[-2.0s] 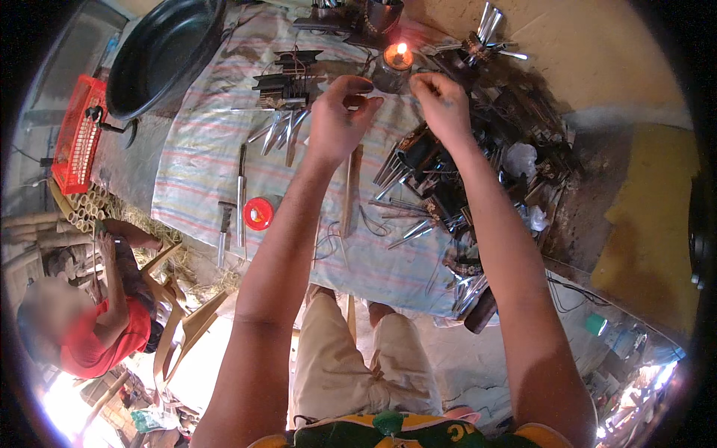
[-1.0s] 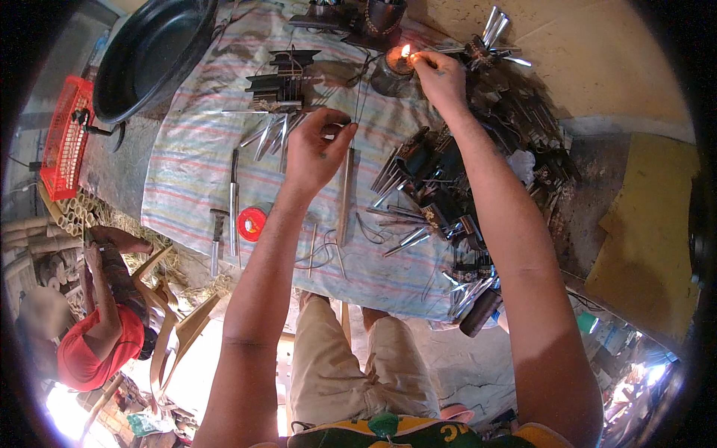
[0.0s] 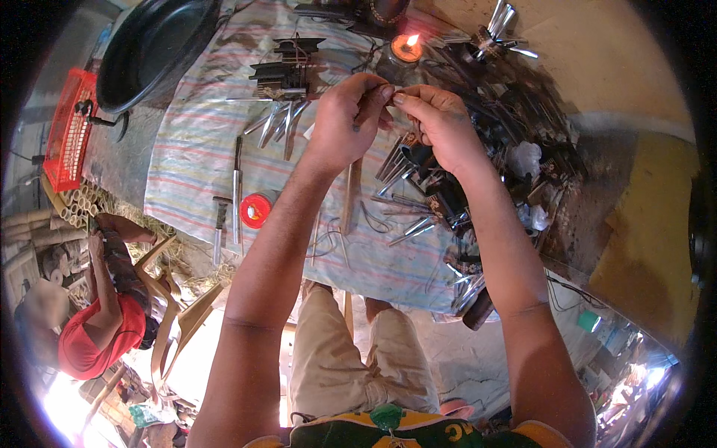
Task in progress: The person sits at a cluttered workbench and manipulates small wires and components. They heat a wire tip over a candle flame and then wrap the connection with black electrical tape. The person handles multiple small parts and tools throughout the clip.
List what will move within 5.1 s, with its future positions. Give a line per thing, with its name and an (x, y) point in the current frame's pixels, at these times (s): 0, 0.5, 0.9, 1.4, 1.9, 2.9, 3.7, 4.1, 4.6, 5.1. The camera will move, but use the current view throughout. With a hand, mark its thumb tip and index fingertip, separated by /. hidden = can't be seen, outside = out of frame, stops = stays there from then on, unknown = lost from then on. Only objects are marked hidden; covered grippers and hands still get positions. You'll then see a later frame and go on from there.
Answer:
thin dark cord loop: (394, 95) (409, 67) (425, 53) (424, 52) (410, 60) (427, 55) (422, 50) (424, 51) (389, 95) (375, 219)
left hand: (388, 90)/(388, 91) (387, 80)/(381, 67) (371, 103)/(367, 86) (369, 105)/(365, 90) (368, 74)/(370, 75) (373, 68)/(370, 68) (370, 79)/(367, 79) (372, 75)/(370, 77) (385, 86)/(381, 95) (335, 209)/(326, 210)
right hand: (399, 98)/(393, 105) (413, 72)/(412, 72) (421, 53)/(424, 50) (421, 51)/(424, 48) (408, 61)/(410, 57) (423, 57)/(427, 52) (420, 50)/(424, 46) (419, 53)/(422, 48) (394, 101)/(392, 96) (379, 211)/(379, 204)

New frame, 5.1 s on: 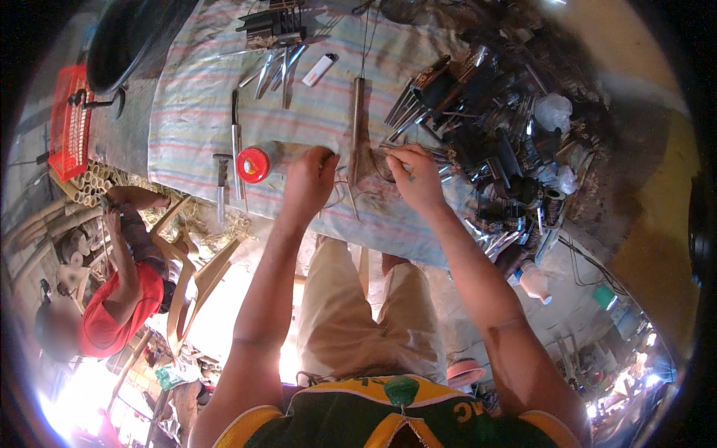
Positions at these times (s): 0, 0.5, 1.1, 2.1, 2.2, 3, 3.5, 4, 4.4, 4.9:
thin dark cord loop: (335, 179) (345, 164) (379, 130) (394, 127) (394, 126) (415, 22) outside outside outside (399, 14)
left hand: (340, 158)/(331, 159) (340, 172)/(335, 167) (347, 160)/(348, 151) (378, 108)/(380, 97) (378, 110)/(381, 98) (380, 29)/(375, 22) (352, 56)/(348, 50) (351, 57)/(347, 51) (359, 28)/(359, 27) (396, 15)/(391, 17)
right hand: (390, 159)/(390, 151) (355, 171)/(354, 167) (413, 100)/(405, 100) (398, 109)/(395, 108) (396, 110)/(393, 109) (422, 23)/(421, 26) outside outside outside (408, 19)/(404, 28)

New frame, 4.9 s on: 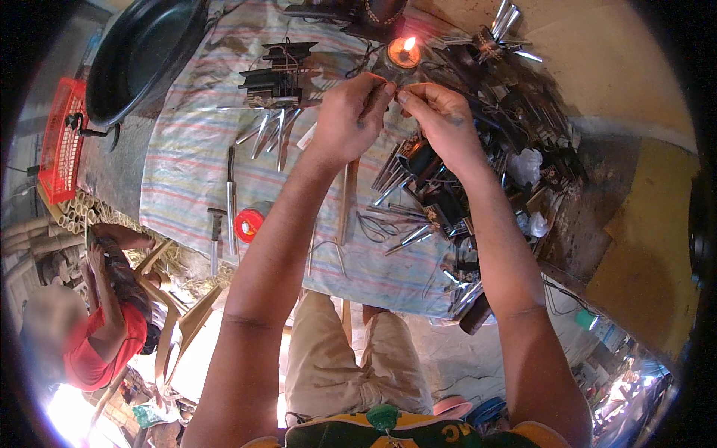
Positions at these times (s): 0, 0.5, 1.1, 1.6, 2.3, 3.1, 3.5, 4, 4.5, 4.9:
thin dark cord loop: (397, 94) (406, 82) (425, 57) (423, 55) (393, 110) (374, 225) (374, 225) hidden hidden hidden
thin dark cord loop: (322, 244) (322, 244) (322, 244) (322, 244) (322, 244) (328, 241) (360, 243) (376, 224) (380, 222) (383, 220)
left hand: (392, 92)/(386, 91) (387, 88)/(385, 87) (361, 103)/(356, 103) (364, 103)/(359, 105) (389, 104)/(385, 108) (329, 247)/(326, 237) (361, 250)/(358, 248) (337, 244)/(339, 233) (358, 212)/(358, 200) (370, 211)/(372, 199)
right hand: (402, 96)/(397, 102) (412, 85)/(410, 85) (427, 57)/(426, 54) (421, 54)/(426, 51) (400, 117)/(399, 114) (389, 236)/(387, 224) (364, 248)/(357, 241) (399, 205)/(389, 205) (393, 208)/(387, 206) (390, 210)/(382, 214)

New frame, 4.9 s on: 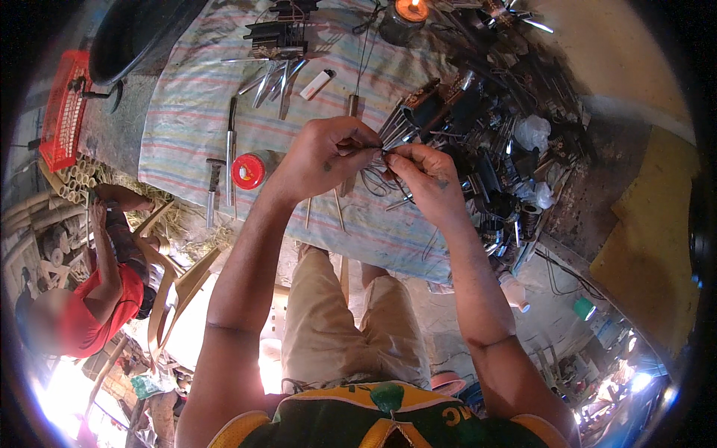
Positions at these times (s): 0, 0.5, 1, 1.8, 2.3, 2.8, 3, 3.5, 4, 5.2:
thin dark cord loop: (384, 159) (375, 136) (432, 26) (429, 18) (411, 31) (394, 60) (398, 57) (430, 20) (430, 15) (398, 98)
left hand: (371, 154)/(374, 143) (369, 129)/(363, 117) (355, 109)/(353, 104) (336, 116)/(336, 113) (353, 68)/(355, 70) (390, 56)/(387, 61) (390, 48)/(383, 53) (355, 78)/(348, 85) (342, 92)/(336, 99) (390, 87)/(381, 92)
right hand: (392, 156)/(384, 161) (385, 143)/(382, 140) (433, 26)/(434, 29) (428, 16)/(429, 18) (410, 35)/(410, 41) (402, 61)/(397, 66) (405, 61)/(400, 68) (429, 20)/(434, 16) (427, 14)/(433, 12) (406, 108)/(402, 103)

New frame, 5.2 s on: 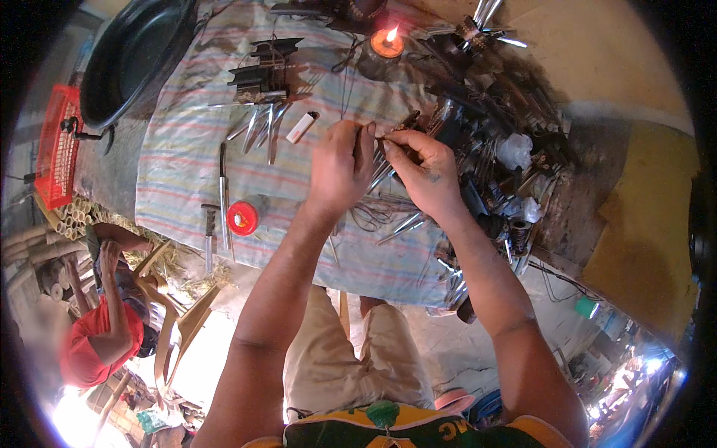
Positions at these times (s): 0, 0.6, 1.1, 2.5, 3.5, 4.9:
glass jar oil lamp: (381, 55) (381, 55) (381, 55) (381, 55) (479, 130) hidden
white lighter: (301, 127) (301, 127) (301, 127) (301, 127) (317, 157) hidden
thin dark cord loop: (380, 139) (378, 157) (364, 198) (369, 214) stops
left hand: (371, 130)/(363, 135) (345, 155)/(348, 153) (345, 182)/(345, 186) (314, 200)/(313, 198) (315, 171)/(310, 151) unknown
right hand: (387, 149)/(384, 143) (385, 166)/(386, 158) (371, 200)/(372, 191) (370, 84)/(403, 64) (444, 150)/(476, 108) unknown

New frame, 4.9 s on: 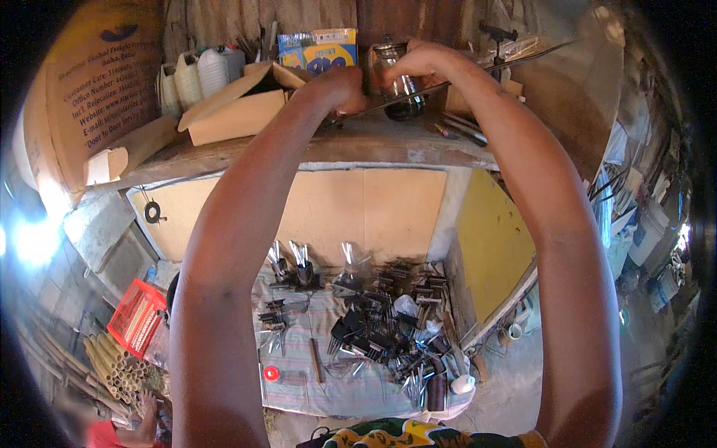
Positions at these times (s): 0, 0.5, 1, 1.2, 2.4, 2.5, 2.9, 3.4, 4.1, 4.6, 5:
thin dark cord loop: (336, 369) (336, 369) (336, 369) (336, 369) (336, 369) (340, 371) (336, 390) (292, 421) (296, 422) (293, 424) (303, 423)
black bamboo chime piece: hidden hidden hidden hidden (412, 346) (412, 346) (412, 346) (400, 344) (430, 334) (344, 428) (326, 432)
right hand: (384, 84)/(396, 73) (373, 135)/(376, 130) (494, 289)/(475, 270) (427, 388)/(418, 382) outside outside outside (395, 349)/(401, 338) (431, 327)/(435, 318) (350, 437)/(348, 427) (324, 441)/(325, 434)

